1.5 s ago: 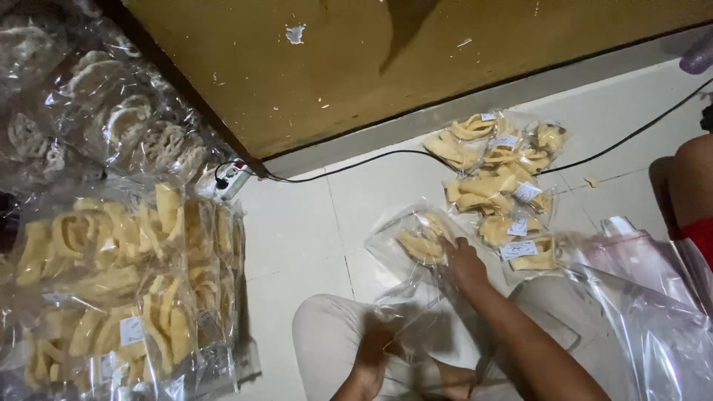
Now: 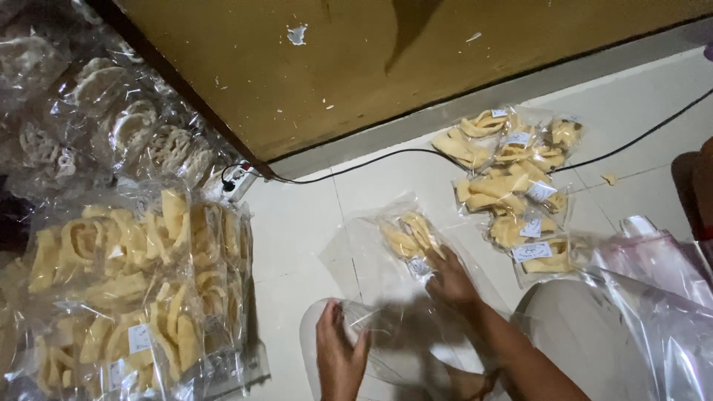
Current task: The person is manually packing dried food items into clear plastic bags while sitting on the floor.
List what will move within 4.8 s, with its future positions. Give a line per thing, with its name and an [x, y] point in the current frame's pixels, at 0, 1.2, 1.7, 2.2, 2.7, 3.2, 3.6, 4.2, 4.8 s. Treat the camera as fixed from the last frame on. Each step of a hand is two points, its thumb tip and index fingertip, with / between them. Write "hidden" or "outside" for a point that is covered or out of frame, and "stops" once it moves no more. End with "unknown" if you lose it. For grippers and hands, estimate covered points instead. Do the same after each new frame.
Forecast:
large clear plastic bag: [401, 290] [417, 291] [424, 290] [413, 283] [417, 289] [424, 288] [421, 286] stops
labeled packet of yellow crackers: [401, 242] [422, 254] [422, 254] [422, 254] [422, 254] [431, 247] [428, 241] [436, 230] [435, 227]
labeled packet of yellow crackers: [421, 232] [439, 227] [448, 225] [437, 216] [445, 219] [454, 223] [454, 223] [454, 223] [451, 214]
left hand: [366, 333]/[331, 306] [467, 282]/[550, 295] [394, 283]/[366, 266] [391, 303]/[390, 285] [384, 303]/[383, 288] [386, 297]/[381, 279] [384, 294]/[382, 278] [387, 292]/[384, 277] [396, 293]/[387, 277]
right hand: [426, 283]/[427, 249] [440, 263]/[448, 238] [454, 237]/[463, 227] [445, 247]/[434, 230] [447, 233]/[458, 227] [431, 260]/[440, 274] [424, 269]/[440, 250] [439, 271]/[444, 253] [435, 274]/[421, 251]

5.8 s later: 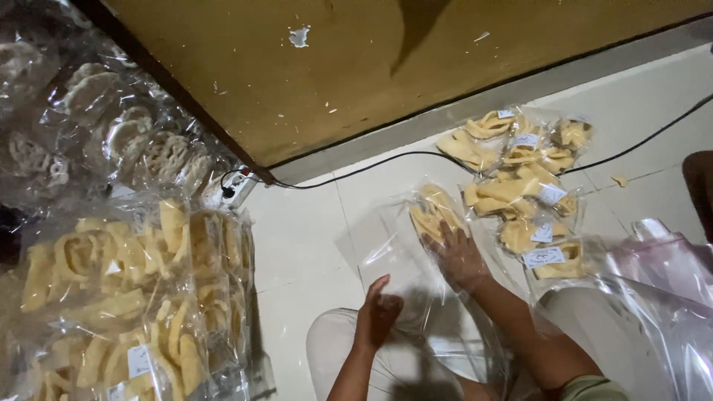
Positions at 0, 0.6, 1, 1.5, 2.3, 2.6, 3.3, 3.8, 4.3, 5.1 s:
large clear plastic bag: [414, 284] [421, 288] [418, 285] [420, 282] [424, 282] [424, 282] [414, 279] [420, 267] [410, 260] [421, 256]
left hand: [402, 307]/[388, 280] [397, 307]/[391, 286] [392, 306]/[390, 283] [394, 302]/[390, 282] [397, 304]/[393, 284] [394, 304]/[389, 283] [325, 256]/[320, 251] [325, 240]/[331, 244] [331, 232]/[335, 232] [329, 229]/[317, 229]
right hand: [444, 259]/[425, 234] [434, 263]/[414, 246] [439, 264]/[422, 246] [434, 262]/[430, 244] [436, 256]/[433, 232] [440, 264]/[426, 243] [449, 323]/[425, 309] [509, 206]/[499, 220] [413, 174]/[420, 182] [511, 238]/[505, 240]

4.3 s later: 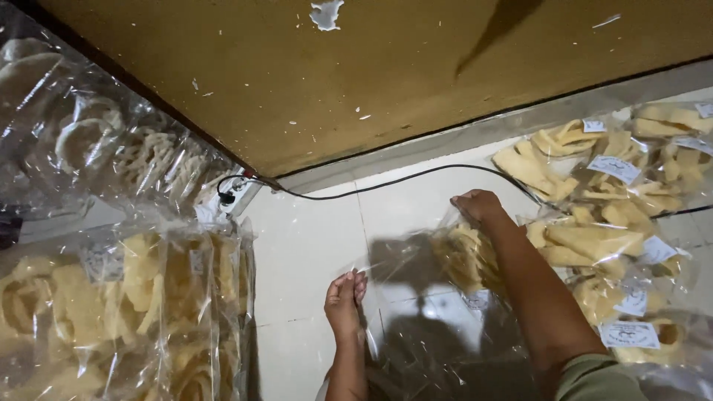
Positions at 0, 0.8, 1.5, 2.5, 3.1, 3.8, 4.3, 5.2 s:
large clear plastic bag: [446, 317] [465, 322] [467, 350] outside outside [456, 373] [453, 362] [456, 367]
labeled packet of yellow crackers: [460, 262] [460, 262] [460, 262] [460, 262] [460, 262] [456, 272] [452, 298] [452, 298]
labeled packet of yellow crackers: [478, 247] [478, 247] [478, 247] [478, 247] [478, 260] [483, 258] [487, 271] [488, 276]
left hand: [348, 274]/[353, 272] [348, 275]/[332, 269] outside outside outside outside/[382, 365] [383, 377]/[381, 354] [380, 379]/[381, 363]
right hand: [455, 199]/[462, 209] [601, 325]/[586, 320] outside outside [447, 348]/[470, 304] [479, 320]/[481, 289] [494, 342]/[478, 300] [507, 307]/[509, 287]

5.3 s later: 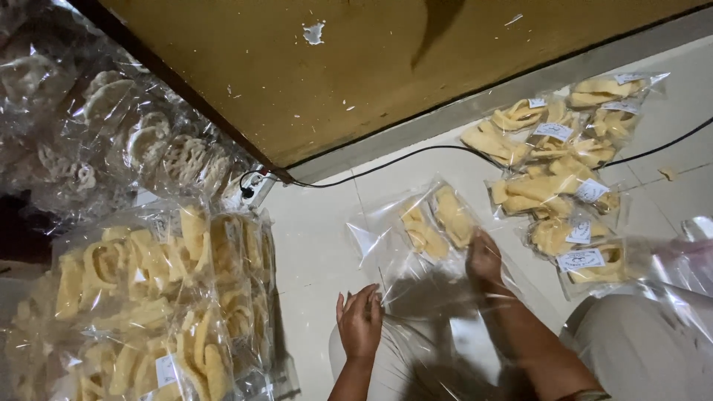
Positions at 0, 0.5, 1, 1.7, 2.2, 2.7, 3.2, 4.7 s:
large clear plastic bag: [435, 284] [436, 284] [432, 282] [430, 280] [427, 272] [429, 272] [442, 281] [447, 288]
labeled packet of yellow crackers: [423, 232] [423, 232] [420, 225] [427, 222] [435, 208] [437, 207] [446, 218] [446, 218]
labeled packet of yellow crackers: [453, 215] [453, 212] [453, 212] [453, 212] [457, 200] [458, 199] [467, 209] [467, 209]
labeled packet of curled yellow crackers: [564, 234] [564, 234] [564, 234] [564, 234] [564, 234] [564, 234] [564, 234] [469, 332]
left hand: [376, 299]/[376, 288] [377, 299]/[377, 287] [376, 299]/[376, 288] [375, 300]/[378, 290] [376, 303]/[379, 294] [377, 300]/[380, 292] [375, 292]/[374, 285] [441, 314]/[481, 312]
right hand: [477, 237]/[475, 231] [458, 284]/[460, 267] [431, 252]/[436, 240] [442, 251]/[430, 236] [437, 234]/[433, 211] [435, 246]/[426, 228] outside/[465, 363] [521, 386]/[503, 366]

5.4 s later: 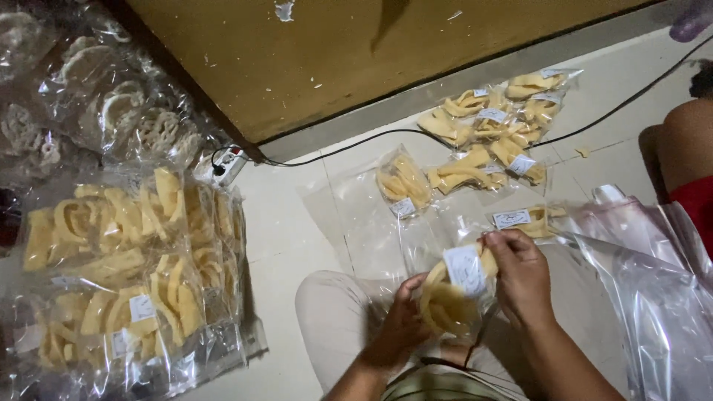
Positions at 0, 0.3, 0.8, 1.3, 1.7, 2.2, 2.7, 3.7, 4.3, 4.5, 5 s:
labeled packet of curled yellow crackers: [457, 290] [452, 273] [458, 296] [453, 298] [455, 290] [455, 291] [449, 291] [451, 293] [449, 288] [454, 292] [504, 274]
left hand: [442, 327]/[436, 278] [436, 293]/[424, 267] [458, 315]/[455, 269] [446, 302]/[434, 266] [443, 294]/[428, 260] [423, 272]/[425, 268] [451, 299]/[435, 270] [450, 293]/[437, 261] [445, 285]/[433, 254] [449, 290]/[439, 261] [460, 307]/[432, 263]
right hand: [494, 241]/[491, 241] [507, 246]/[502, 242] [468, 301]/[460, 257] [454, 305]/[451, 276] [464, 293]/[461, 264] [466, 296]/[466, 267] [460, 288]/[457, 263] [474, 254]/[470, 241] [474, 257]/[470, 245] [479, 267]/[480, 273] [506, 286]/[521, 259]

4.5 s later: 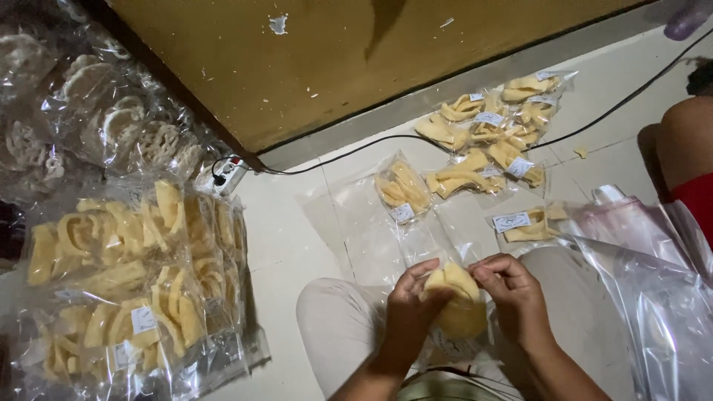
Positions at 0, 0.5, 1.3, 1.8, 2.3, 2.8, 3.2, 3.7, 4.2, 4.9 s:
labeled packet of curled yellow crackers: [455, 296] [505, 277] [478, 333] [496, 305] [443, 305] [411, 293] [392, 296] [387, 299] [435, 358] [434, 347]
small labeled packet of yellow crackers: [522, 225] [522, 225] [522, 225] [522, 225] [522, 225] [520, 227] [528, 237] [498, 229] [465, 311] [434, 293]
left hand: [448, 294]/[438, 266] [461, 311]/[432, 268] [437, 327]/[441, 293] [447, 306]/[457, 301] [438, 298]/[438, 285] [401, 288]/[404, 270] [375, 292]/[392, 281] [376, 295]/[390, 282] [423, 367]/[444, 333] [425, 350]/[426, 316]
right hand: [478, 271]/[479, 277] [507, 289]/[522, 261] [490, 360]/[489, 322] [497, 325]/[495, 287] [489, 247]/[477, 240] [498, 239]/[501, 235] [499, 251]/[492, 231] [500, 221]/[493, 226] [479, 288]/[456, 269] [487, 249]/[478, 252]

